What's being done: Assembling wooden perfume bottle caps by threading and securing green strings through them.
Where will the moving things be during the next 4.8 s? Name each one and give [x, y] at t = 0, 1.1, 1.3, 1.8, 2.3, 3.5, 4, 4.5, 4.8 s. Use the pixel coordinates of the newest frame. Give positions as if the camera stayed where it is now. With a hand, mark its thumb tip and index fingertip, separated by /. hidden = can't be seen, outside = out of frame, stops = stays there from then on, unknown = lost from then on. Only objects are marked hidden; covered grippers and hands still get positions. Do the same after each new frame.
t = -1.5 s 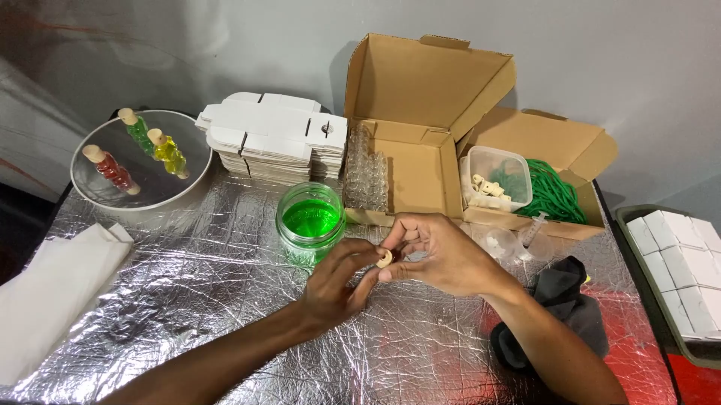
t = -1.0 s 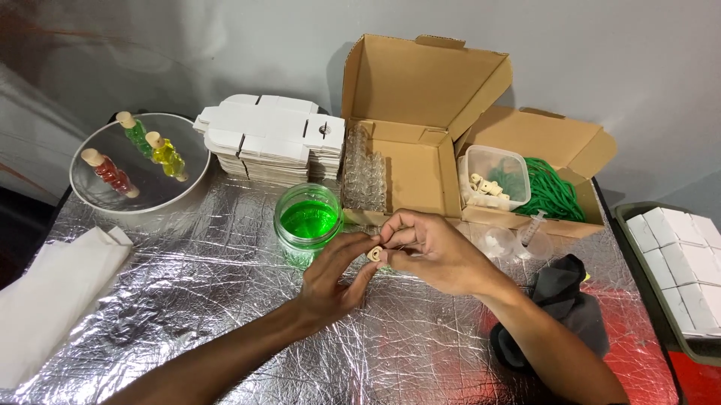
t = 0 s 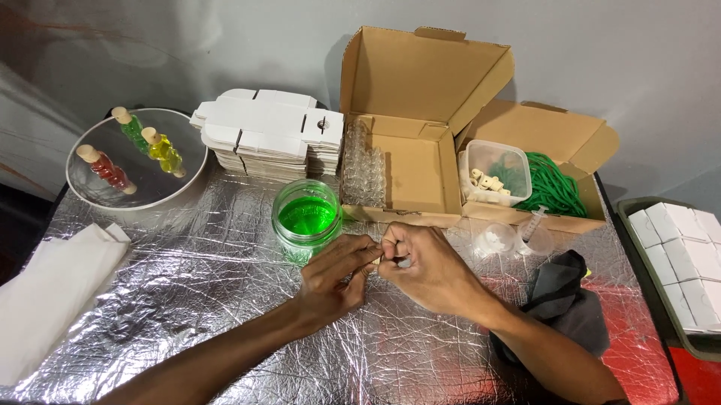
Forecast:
small wooden bottle cap: [376, 260] [369, 255] [372, 255] [374, 257] [373, 255] [377, 255] [363, 254] [359, 254] [356, 249]
left hand: [374, 261]/[379, 257] [365, 257]/[370, 250] [366, 259]/[369, 249] [368, 260]/[375, 247] [354, 253]/[370, 248] [364, 257]/[376, 248] [350, 255]/[373, 253] [353, 256]/[370, 247] [345, 249]/[367, 238]
right hand: [384, 265]/[388, 262] [387, 259]/[388, 261] [398, 259]/[391, 258] [388, 261]/[386, 247] [379, 261]/[386, 255] [382, 262]/[378, 257] [390, 262]/[373, 253] [375, 267]/[369, 254] [365, 263]/[366, 250]

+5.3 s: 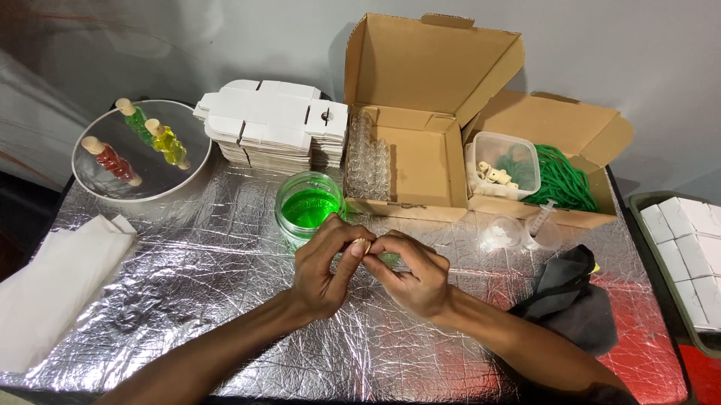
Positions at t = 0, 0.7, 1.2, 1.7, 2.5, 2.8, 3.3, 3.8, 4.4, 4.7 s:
left hand: [359, 245]/[376, 238] [348, 237]/[371, 234] [357, 263]/[374, 246] [366, 263]/[373, 241] [364, 263]/[376, 244] [355, 253]/[366, 237] [359, 255]/[368, 238] [361, 259]/[369, 247] [355, 252]/[367, 246] [364, 263]/[371, 259]
right hand: [361, 257]/[370, 252] [373, 251]/[379, 240] [366, 270]/[366, 242] [371, 267]/[368, 246] [377, 267]/[370, 248] [373, 270]/[384, 251] [372, 257]/[371, 259] [377, 250]/[372, 262] [368, 261]/[368, 265] [363, 263]/[361, 247]

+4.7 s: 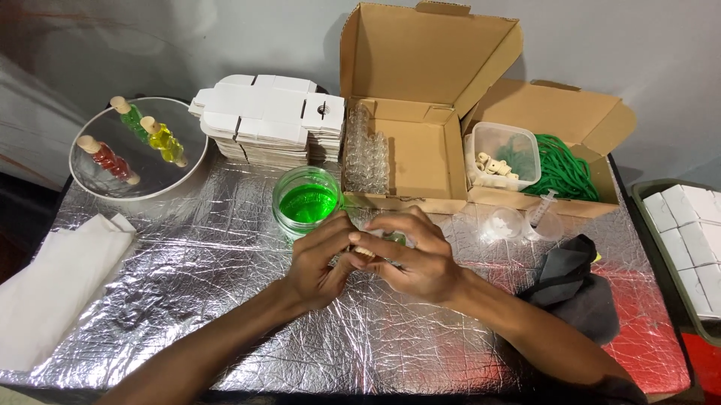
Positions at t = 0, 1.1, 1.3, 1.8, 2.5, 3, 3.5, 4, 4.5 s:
small wooden bottle cap: [364, 251] [368, 219] [375, 221] [386, 223] [384, 230] [384, 235] [384, 228] [383, 229] [378, 235]
left hand: [362, 258]/[370, 253] [369, 234]/[373, 226] [373, 241]/[375, 231] [379, 247]/[385, 229] [376, 243]/[392, 229] [375, 246]/[390, 227] [375, 241]/[389, 222] [374, 242]/[387, 222] [371, 246]/[383, 225]
right hand: [361, 258]/[359, 242] [382, 233]/[374, 218] [384, 238]/[376, 219] [395, 230]/[379, 211] [399, 238]/[377, 221] [398, 235]/[377, 225] [398, 233]/[376, 220] [397, 233]/[376, 219] [399, 232]/[372, 228]

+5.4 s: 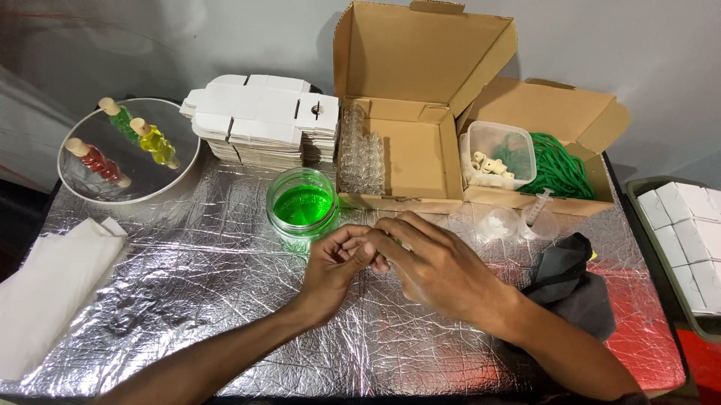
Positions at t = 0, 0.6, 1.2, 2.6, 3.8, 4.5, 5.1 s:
small wooden bottle cap: [371, 246] [369, 252] [381, 234] [374, 240] hidden hidden hidden
left hand: [371, 246]/[380, 235] [370, 250]/[376, 242] [373, 246]/[374, 234] [372, 251]/[387, 248] [374, 246]/[374, 237] [380, 255]/[369, 226] [383, 260]/[370, 230]
right hand: [398, 252]/[368, 245] [398, 264]/[369, 250] [399, 244]/[375, 229] [387, 246]/[368, 240] [394, 251]/[366, 240] [407, 257]/[384, 255] [406, 263]/[384, 261]

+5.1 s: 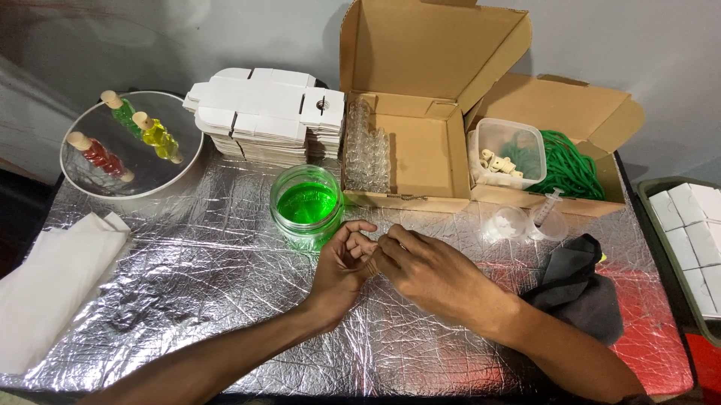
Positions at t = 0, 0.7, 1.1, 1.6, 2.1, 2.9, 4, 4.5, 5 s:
small wooden bottle cap: hidden hidden [395, 242] [394, 240] [381, 245] [390, 227] [385, 244] hidden hidden
left hand: [388, 260]/[376, 230] [387, 266]/[378, 241] [386, 253]/[384, 235] [385, 251]/[395, 238] [379, 260]/[389, 237] [388, 254]/[385, 239] [386, 257]/[383, 247] [384, 258]/[380, 257] [378, 251]/[384, 241]
right hand: [412, 264]/[389, 262] [408, 270]/[390, 267] [416, 245]/[394, 240] [411, 243]/[385, 236] [406, 253]/[378, 247] [407, 237]/[385, 224] [430, 248]/[388, 236] [427, 255]/[387, 251] [438, 240]/[378, 238]

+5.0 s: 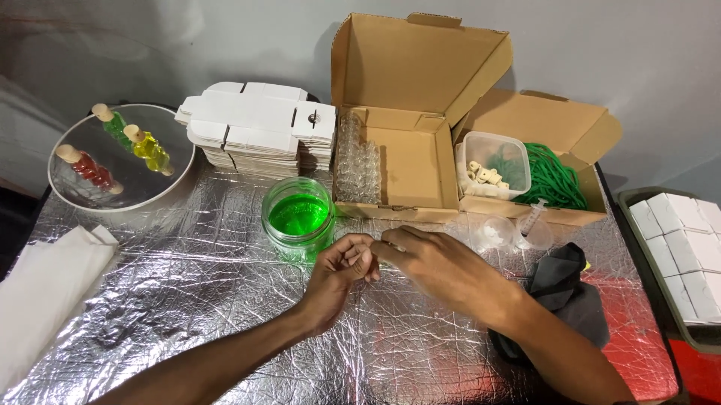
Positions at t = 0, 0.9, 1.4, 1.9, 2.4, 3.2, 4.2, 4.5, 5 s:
left hand: [370, 260]/[375, 251] [376, 266]/[380, 260] [377, 261]/[385, 259] [378, 264]/[385, 261] [386, 276]/[386, 272] [384, 275]/[389, 269] [382, 266]/[390, 258] stops
right hand: [428, 249]/[370, 247] [414, 256]/[386, 265] [418, 265]/[390, 270] [416, 264]/[389, 270] [409, 268]/[379, 279] [423, 269]/[394, 281] [397, 243]/[387, 248] [394, 249]/[389, 255] [392, 248]/[387, 254]

